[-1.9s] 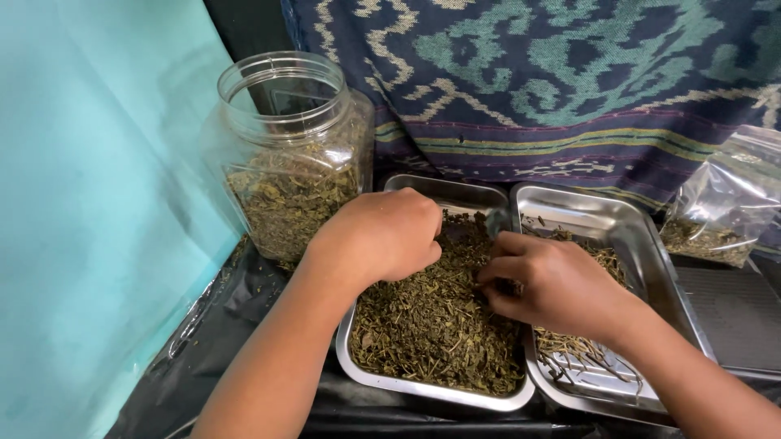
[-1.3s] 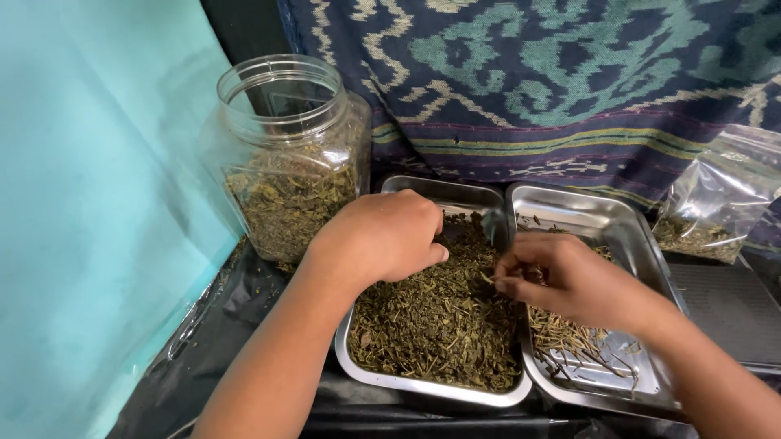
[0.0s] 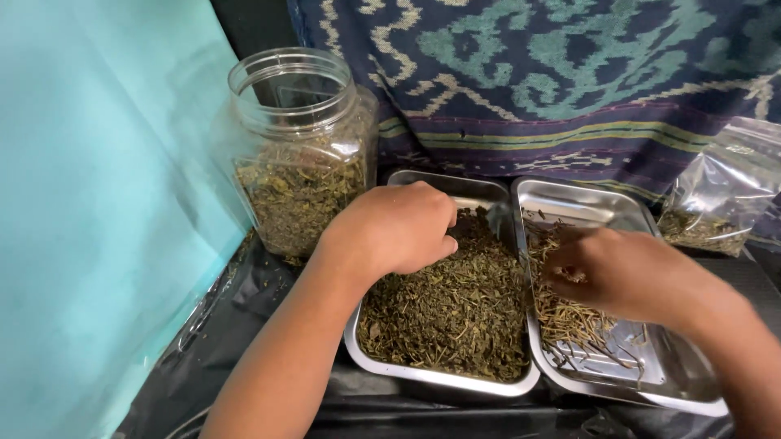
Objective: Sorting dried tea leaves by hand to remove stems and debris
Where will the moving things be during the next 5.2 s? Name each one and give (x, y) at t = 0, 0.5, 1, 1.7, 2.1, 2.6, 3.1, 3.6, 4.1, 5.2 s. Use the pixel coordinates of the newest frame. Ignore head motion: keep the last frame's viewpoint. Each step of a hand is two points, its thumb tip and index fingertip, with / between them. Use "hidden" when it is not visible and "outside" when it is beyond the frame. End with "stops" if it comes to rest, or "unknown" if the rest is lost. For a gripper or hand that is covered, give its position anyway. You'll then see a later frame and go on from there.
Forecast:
loose dried green tea leaves: (449, 305) (449, 305) (449, 305) (449, 305) (449, 299) (449, 303) (449, 286) (446, 298) stops
left hand: (447, 240)/(424, 248) (443, 216)/(423, 243) (434, 213)/(421, 240) (486, 211)/(478, 195) (457, 196)/(447, 182) (454, 193)/(447, 177) (450, 190)/(444, 170) (453, 199)/(446, 175) (452, 200)/(446, 179) (447, 199)/(443, 173)
right hand: (544, 297)/(549, 280) (464, 270)/(461, 255) (441, 265)/(439, 248) (485, 232)/(469, 214) (421, 212)/(422, 210) (434, 219)/(431, 227) (487, 231)/(459, 225) (515, 287)/(452, 241) (465, 236)/(434, 213) (471, 254)/(442, 240)

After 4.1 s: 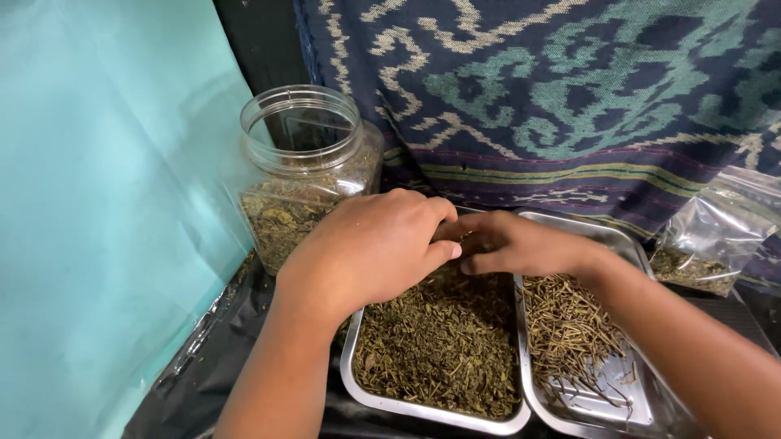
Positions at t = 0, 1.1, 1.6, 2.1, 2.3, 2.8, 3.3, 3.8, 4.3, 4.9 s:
left hand: (448, 250)/(443, 223) (444, 248)/(441, 217) (444, 250)/(443, 217) (445, 247)/(444, 219) (444, 247)/(442, 220) (448, 252)/(446, 222) (451, 254)/(446, 224) (461, 255)/(452, 227) (459, 251)/(452, 223) (460, 257)/(447, 244)
right hand: (459, 273)/(431, 247) (465, 291)/(437, 273) (462, 283)/(458, 274) (419, 280)/(425, 254) (427, 285)/(431, 258) (437, 294)/(434, 271) (456, 275)/(452, 267) (491, 307)/(484, 295) (453, 319)/(446, 302) (540, 317)/(527, 316)

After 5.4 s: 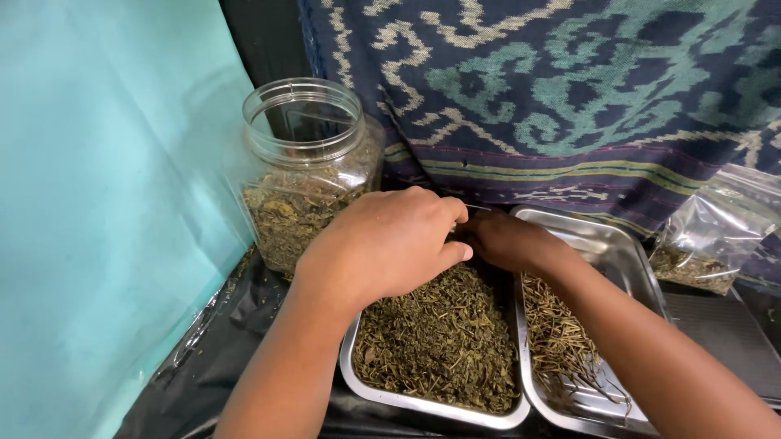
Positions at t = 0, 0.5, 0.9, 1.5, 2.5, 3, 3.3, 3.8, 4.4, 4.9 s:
left hand: (466, 248)/(461, 221) (463, 246)/(447, 236) (464, 246)/(453, 228) (466, 247)/(455, 223) (460, 244)/(450, 226) (462, 242)/(453, 222) (462, 240)/(455, 217) (462, 245)/(457, 219) (468, 253)/(456, 241) (474, 257)/(453, 246)
right hand: (465, 246)/(455, 233) (445, 244)/(437, 238) (448, 251)/(432, 243) (453, 268)/(441, 277) (427, 322)/(429, 316) (477, 298)/(466, 292) (452, 319)/(441, 307) (467, 323)/(465, 319) (460, 357)/(470, 339) (471, 335)/(465, 325)

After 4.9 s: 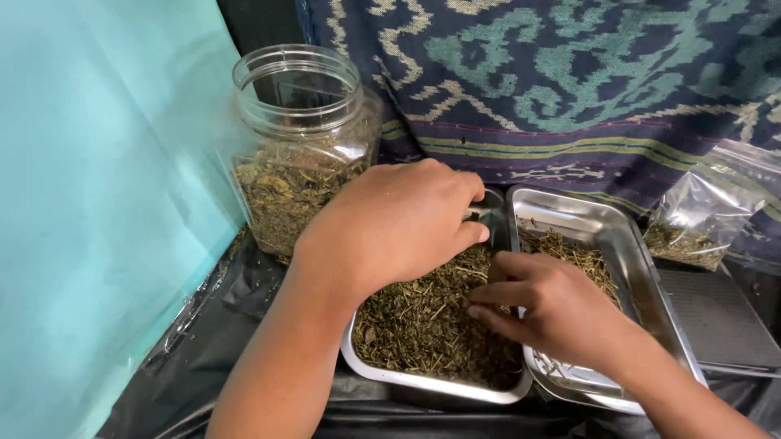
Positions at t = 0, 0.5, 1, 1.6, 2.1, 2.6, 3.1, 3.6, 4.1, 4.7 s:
small brown tea stem: hidden hidden hidden hidden hidden (514, 286) (540, 280) hidden hidden hidden
left hand: (480, 229)/(457, 220) (495, 245)/(463, 236) (493, 237)/(462, 230) (468, 280)/(436, 280) (420, 294)/(425, 314) (509, 299)/(480, 301) (536, 269)/(517, 274) (440, 287)/(424, 288) (446, 290)/(423, 280) (440, 262)/(420, 271)
right hand: (474, 312)/(467, 302) (503, 304)/(508, 306) (486, 304)/(485, 291) (558, 294)/(546, 285) (587, 301)/(573, 265) (500, 326)/(503, 306) (542, 291)/(536, 302) (487, 342)/(489, 319) (491, 322)/(480, 314) (554, 285)/(537, 245)

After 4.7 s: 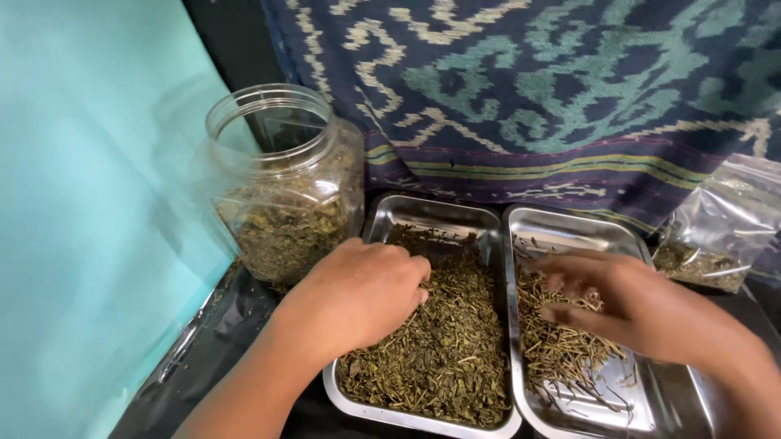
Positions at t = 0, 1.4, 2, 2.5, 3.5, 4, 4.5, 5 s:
left hand: (422, 293)/(403, 302) (400, 264)/(400, 284) (415, 286)/(396, 287) (420, 287)/(396, 288) (413, 292)/(408, 272) (423, 298)/(405, 288) (454, 240)/(438, 252) (436, 233)/(437, 229)
right hand: (546, 315)/(530, 270) (470, 284)/(446, 274) (494, 344)/(495, 336) (503, 341)/(492, 333) (498, 305)/(493, 284) (564, 296)/(553, 284) (521, 278)/(498, 250) (441, 250)/(446, 251)

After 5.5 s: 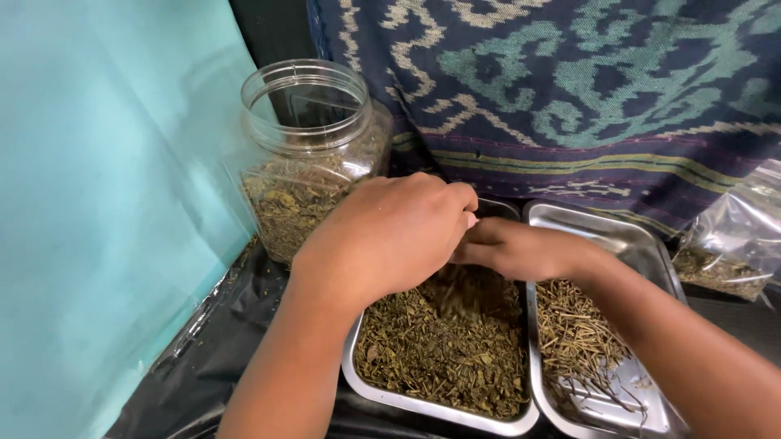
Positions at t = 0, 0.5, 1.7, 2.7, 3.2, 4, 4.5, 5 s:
left hand: (465, 217)/(445, 233) (468, 210)/(455, 227) (483, 229)/(472, 218) (474, 224)/(451, 228) (477, 223)/(450, 237) (469, 220)/(445, 231) (469, 219)/(453, 223) (470, 222)/(457, 222)
right hand: (452, 254)/(443, 262) (505, 301)/(488, 283) (507, 314)/(504, 312) (465, 231)/(452, 229) (470, 216)/(475, 226) (444, 225)/(433, 229) (502, 264)/(462, 283) (508, 344)/(520, 343)

